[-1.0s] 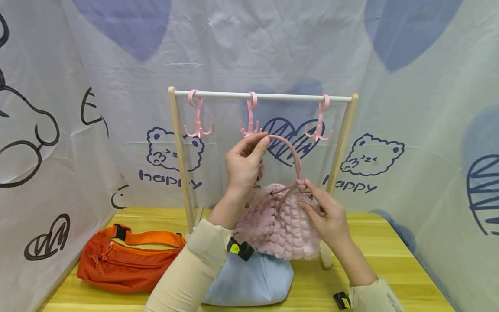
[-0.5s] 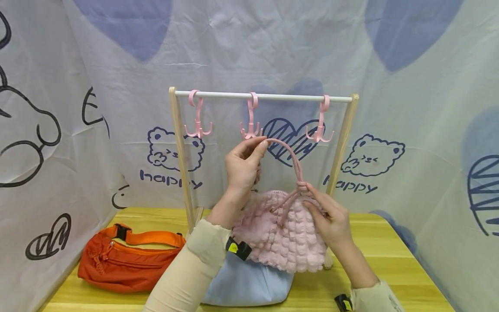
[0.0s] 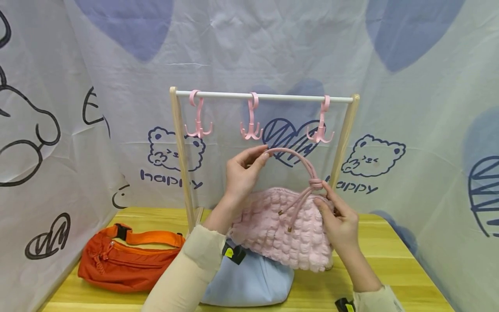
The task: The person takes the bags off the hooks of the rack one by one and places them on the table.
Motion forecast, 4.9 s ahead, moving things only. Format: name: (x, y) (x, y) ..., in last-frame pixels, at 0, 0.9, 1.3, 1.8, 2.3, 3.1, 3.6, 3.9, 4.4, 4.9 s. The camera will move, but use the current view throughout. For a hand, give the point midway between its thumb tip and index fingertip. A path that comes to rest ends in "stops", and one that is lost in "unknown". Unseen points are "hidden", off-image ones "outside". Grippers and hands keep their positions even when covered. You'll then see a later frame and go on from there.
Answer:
pink quilted handbag: (282, 225) (284, 227) (284, 228) (286, 228) (290, 229) (312, 232) (333, 237) (344, 242) (358, 247) (368, 252)
left hand: (265, 151) (248, 176) (242, 192) (243, 195) (248, 195) (270, 195) (292, 199) (303, 202) (318, 209) (326, 215)
right hand: (315, 192) (321, 189) (322, 190) (326, 189) (331, 189) (353, 188) (372, 192) (381, 196) (390, 200) (391, 201)

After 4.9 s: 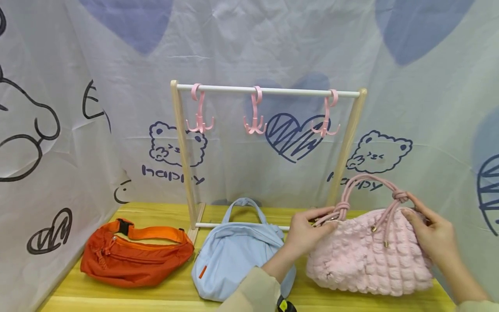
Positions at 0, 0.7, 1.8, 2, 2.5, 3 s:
pink quilted handbag: (372, 250) (388, 253) (384, 260) (381, 260) (377, 261) (374, 263)
left hand: (329, 213) (343, 219) (335, 222) (335, 225) (332, 232) (331, 234)
right hand: (396, 199) (401, 198) (392, 211) (389, 212) (388, 217) (388, 224)

